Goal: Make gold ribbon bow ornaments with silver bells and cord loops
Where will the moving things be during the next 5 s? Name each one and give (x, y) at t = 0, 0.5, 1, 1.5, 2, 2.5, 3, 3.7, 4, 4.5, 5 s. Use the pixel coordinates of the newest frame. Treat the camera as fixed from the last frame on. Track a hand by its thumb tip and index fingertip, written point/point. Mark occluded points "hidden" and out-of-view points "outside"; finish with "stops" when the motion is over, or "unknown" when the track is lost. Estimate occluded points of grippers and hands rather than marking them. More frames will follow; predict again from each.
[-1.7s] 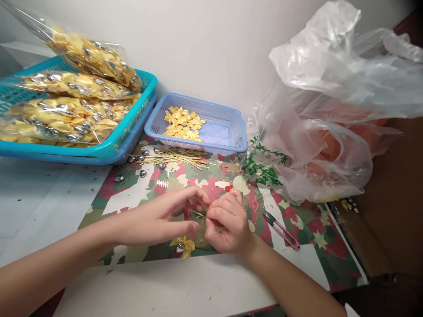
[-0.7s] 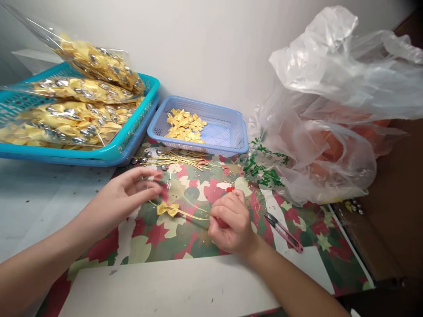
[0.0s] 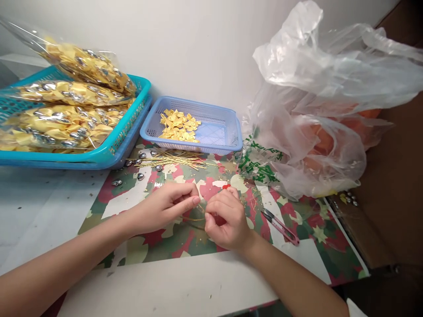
gold ribbon bow with silver bell and cord: (192, 222) (165, 214) (165, 214) (168, 217) (175, 221) (171, 211) (176, 214) (175, 211) stops
left hand: (199, 198)/(186, 213) (184, 173)/(170, 187) (190, 189)/(157, 184) (192, 190)/(166, 197) (195, 199)/(197, 201) (188, 201)/(192, 196) (199, 208)/(197, 219) (203, 207)/(194, 224) (203, 208)/(194, 224) (202, 209)/(198, 219) (203, 209)/(200, 215)
right hand: (210, 212)/(210, 219) (211, 213)/(210, 220) (209, 214)/(209, 221) (208, 213)/(208, 222) (207, 213)/(209, 221) (207, 212)/(209, 220) (207, 206)/(209, 215) (206, 206)/(201, 211) (207, 206)/(201, 212) (207, 206)/(203, 213) (207, 208)/(204, 215)

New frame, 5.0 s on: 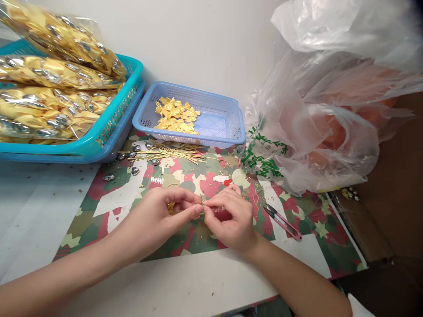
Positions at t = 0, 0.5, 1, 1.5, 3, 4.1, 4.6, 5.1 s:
left hand: (205, 207)/(201, 212) (203, 210)/(202, 196) (205, 209)/(198, 212) (204, 210)/(185, 212) (203, 211)/(200, 222) (201, 209)/(194, 223) (199, 210)/(193, 225) (199, 210)/(197, 219)
right hand: (208, 205)/(205, 213) (209, 204)/(206, 212) (209, 205)/(204, 210) (202, 210)/(201, 206) stops

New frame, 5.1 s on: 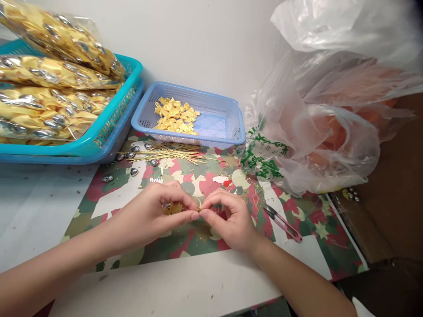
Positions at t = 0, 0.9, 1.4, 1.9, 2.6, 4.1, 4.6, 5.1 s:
left hand: (198, 211)/(197, 220) (199, 210)/(193, 221) (199, 211)/(195, 221) (203, 215)/(196, 222) (205, 218)/(194, 221) (203, 219)/(195, 221) (204, 222)/(195, 225) (203, 214)/(188, 206)

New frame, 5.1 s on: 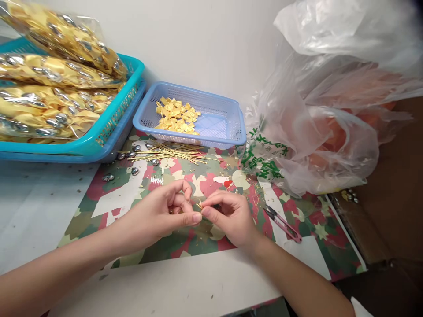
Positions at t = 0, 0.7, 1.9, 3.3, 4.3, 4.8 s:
left hand: (204, 214)/(189, 206) (204, 208)/(186, 209) (202, 211)/(194, 215) (200, 210)/(187, 226) stops
right hand: (200, 210)/(199, 208) (201, 211)/(205, 216) (206, 200)/(206, 204) (209, 208)/(208, 217) stops

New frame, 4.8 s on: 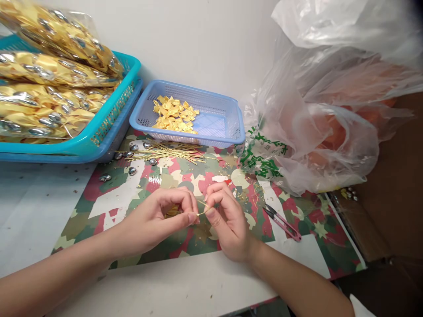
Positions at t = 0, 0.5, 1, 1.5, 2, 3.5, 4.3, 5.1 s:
gold ribbon bow with silver bell and cord: (172, 211) (172, 210) (168, 211) (164, 211) (166, 208) (166, 212) (172, 212) (195, 206)
left hand: (199, 211)/(186, 229) (196, 207)/(184, 225) (192, 209)/(186, 227) (191, 206)/(187, 224) (193, 206)/(187, 224) (193, 211)/(207, 214) (198, 214)/(207, 222) (198, 210)/(208, 199)
right hand: (208, 208)/(208, 218) (206, 207)/(208, 209) (195, 220)/(204, 235) (193, 217)/(198, 234) (196, 215)/(203, 234) (199, 218)/(209, 233) (199, 216)/(198, 232) (194, 214)/(192, 222)

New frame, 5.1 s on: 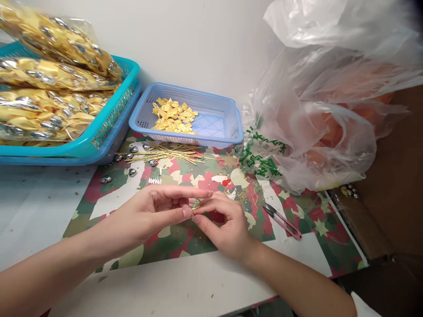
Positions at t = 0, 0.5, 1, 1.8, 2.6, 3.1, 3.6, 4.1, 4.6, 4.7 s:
gold ribbon bow with silver bell and cord: (194, 205) (195, 206) (193, 210) (191, 208) (191, 204) (197, 208) (166, 209) (166, 207) (197, 207) (197, 207)
left hand: (197, 209)/(207, 198) (199, 212)/(210, 196) (200, 212)/(209, 207) (197, 216)/(208, 202) (199, 212)/(203, 193) (199, 210)/(198, 191) (194, 207)/(187, 194) (192, 205)/(186, 197) (192, 208)/(190, 203) (193, 209)/(190, 204)
right hand: (194, 214)/(191, 221) (192, 215)/(191, 224) (190, 216)/(190, 224) (188, 223)/(190, 227) (190, 220)/(192, 227) (191, 220)/(194, 228) (193, 214)/(193, 223) (196, 206)/(192, 213) stops

